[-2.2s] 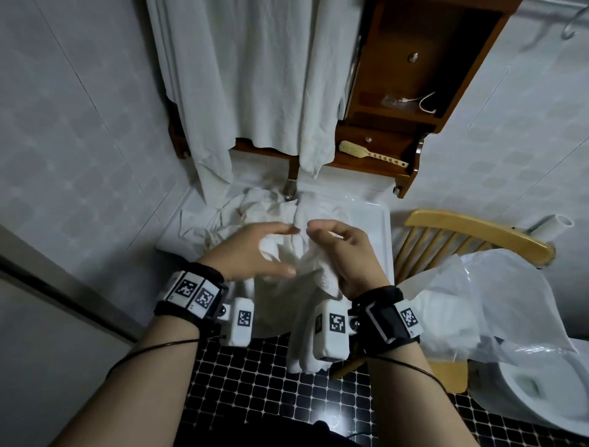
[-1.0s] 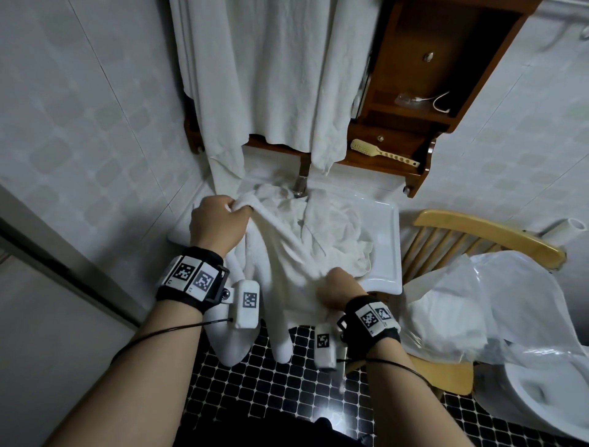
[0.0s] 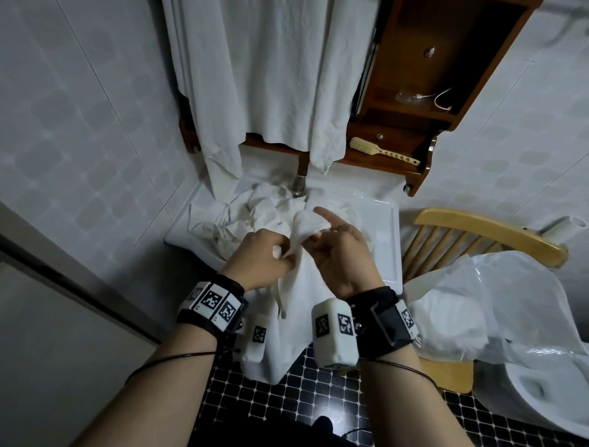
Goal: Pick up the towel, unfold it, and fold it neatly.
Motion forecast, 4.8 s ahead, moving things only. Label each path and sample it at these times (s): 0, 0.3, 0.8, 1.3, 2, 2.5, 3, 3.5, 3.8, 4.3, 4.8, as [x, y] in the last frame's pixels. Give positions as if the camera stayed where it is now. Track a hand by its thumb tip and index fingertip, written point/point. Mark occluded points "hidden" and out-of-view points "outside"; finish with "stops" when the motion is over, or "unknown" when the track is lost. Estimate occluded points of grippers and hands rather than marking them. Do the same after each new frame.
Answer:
white towel: [290, 300] [292, 291] [278, 315] [291, 315] [274, 297] [276, 310] [290, 294] [294, 285] [285, 296] [275, 296] [285, 288]
left hand: [298, 259]/[286, 264] [303, 237]/[291, 252] [300, 251]/[287, 234] [271, 242]/[282, 230] [238, 192]/[242, 216] [266, 220]/[279, 232] [283, 218]/[292, 234] [286, 213]/[266, 235] [272, 208]/[265, 215] [284, 232]/[283, 218] [273, 177]/[261, 185]
right hand: [318, 244]/[314, 214] [316, 266]/[326, 270] [269, 279]/[275, 243] [309, 245]/[324, 263] [294, 295]/[303, 292] [289, 234]/[289, 242] [288, 232]/[297, 239] [305, 228]/[315, 231] [275, 265]/[290, 261] [285, 233]/[287, 252] [295, 253]/[311, 266]

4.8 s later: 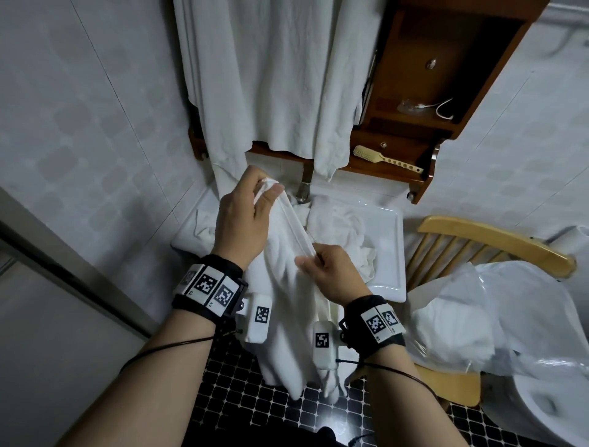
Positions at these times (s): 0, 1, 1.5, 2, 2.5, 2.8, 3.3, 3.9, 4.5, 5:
white towel: [287, 290] [279, 261] [278, 262] [286, 264] [284, 282] [299, 278] [299, 297] [284, 283] [285, 269] [286, 273]
left hand: [276, 182]/[265, 190] [273, 152]/[264, 161] [244, 144]/[236, 154] [250, 149]/[241, 162] [219, 250]/[231, 240] [254, 275]/[250, 250] [312, 242]/[299, 257] [277, 203]/[274, 201] [250, 180]/[246, 179] [232, 173]/[227, 175]
right hand: [297, 257]/[313, 270] [294, 286]/[290, 287] [307, 286]/[324, 302] [316, 285]/[321, 274] [346, 254]/[349, 261] [332, 240]/[331, 246] [326, 238]/[318, 232] [297, 262]/[294, 262] [337, 271]/[336, 263] [318, 274]/[332, 284]

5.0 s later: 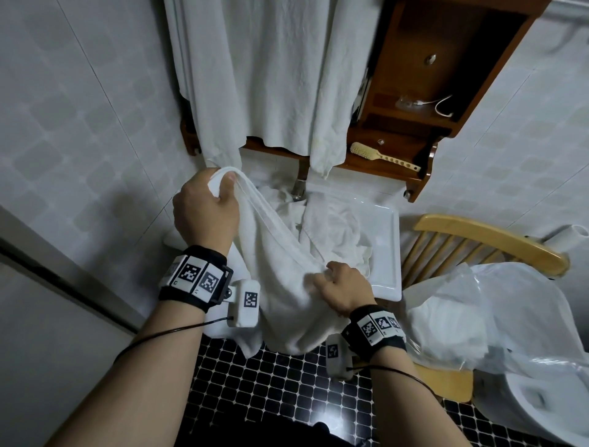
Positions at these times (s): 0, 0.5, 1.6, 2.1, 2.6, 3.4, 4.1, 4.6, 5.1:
white towel: [281, 275] [274, 268] [275, 278] [273, 275] [276, 271] [276, 273] [296, 283] [259, 303] [272, 271]
left hand: [224, 172]/[219, 173] [225, 175]/[218, 173] [223, 184]/[218, 185] [229, 188]/[223, 186] [214, 182]/[213, 180] [198, 229]/[189, 228] [273, 250]/[276, 254] [268, 233]/[279, 221] [253, 216]/[270, 211]
right hand: [313, 275]/[327, 285] [319, 280]/[335, 294] [313, 279]/[320, 275] [338, 296]/[326, 281] [335, 244]/[340, 243] [328, 212]/[333, 218] [314, 216]/[309, 204] [311, 264]/[302, 251] [269, 266]/[285, 257]

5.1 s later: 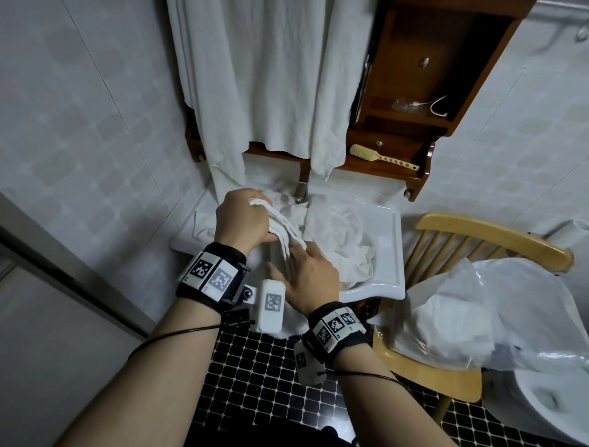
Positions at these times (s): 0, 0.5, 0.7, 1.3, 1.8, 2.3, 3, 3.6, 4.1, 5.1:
white towel: [276, 267] [289, 279] [288, 290] [278, 294] [312, 344] [303, 334] [298, 315] [299, 307] [290, 318] [281, 281]
left hand: [258, 215]/[273, 210] [243, 214]/[251, 205] [244, 219]/[241, 209] [220, 219]/[223, 219] [312, 303]/[292, 277] [320, 299]/[305, 297] [287, 281]/[298, 266] [289, 289]/[271, 273] [299, 277]/[286, 277] [277, 286]/[258, 245]
right hand: [273, 263]/[289, 254] [323, 258]/[306, 238] [317, 271]/[303, 253] [292, 268]/[316, 280] [287, 263]/[312, 280] [348, 295]/[325, 290] [284, 288]/[282, 264] [325, 263]/[323, 263] [293, 248]/[299, 274] [290, 255]/[298, 255]

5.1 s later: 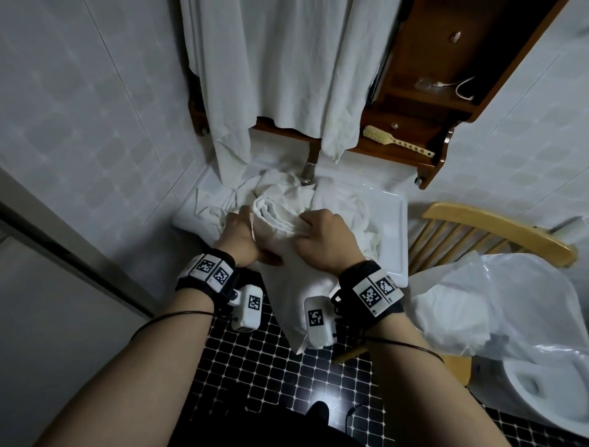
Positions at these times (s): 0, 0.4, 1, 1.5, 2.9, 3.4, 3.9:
white towel: [290, 267] [262, 230] [277, 185] [322, 206] [293, 202] [301, 200] [339, 215]
left hand: [285, 271]/[265, 228] [269, 242]/[254, 213] [230, 157]/[222, 160] [327, 221]/[328, 216] [287, 201]/[279, 202] [298, 205]/[308, 181] [348, 235]/[362, 199]
right hand: [302, 241]/[311, 242] [290, 171]/[290, 174] [364, 166]/[368, 172] [391, 217]/[391, 216] [313, 200]/[334, 207] [324, 185]/[321, 197] [393, 205]/[391, 221]

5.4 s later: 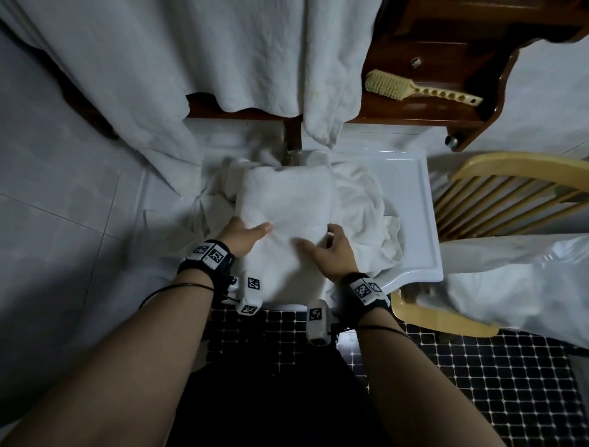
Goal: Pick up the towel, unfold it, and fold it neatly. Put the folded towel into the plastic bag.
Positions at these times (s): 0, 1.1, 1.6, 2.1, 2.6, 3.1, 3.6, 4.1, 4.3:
white towel: [283, 230] [402, 282] [442, 353] [551, 309] outside outside outside outside outside
clear plastic bag: [511, 284] [511, 284] [511, 284] [511, 284] [511, 284] [523, 304] [488, 296] [482, 293] [487, 290]
left hand: [274, 221]/[248, 224] [408, 272]/[363, 237] [448, 360]/[416, 295] [574, 320]/outside outside outside [549, 282]/[542, 265] [540, 266]/[537, 256] [538, 250]/[535, 245]
right hand: [295, 239]/[321, 232] [461, 259]/[394, 249] [504, 368]/[476, 313] [582, 362]/outside outside outside outside outside outside

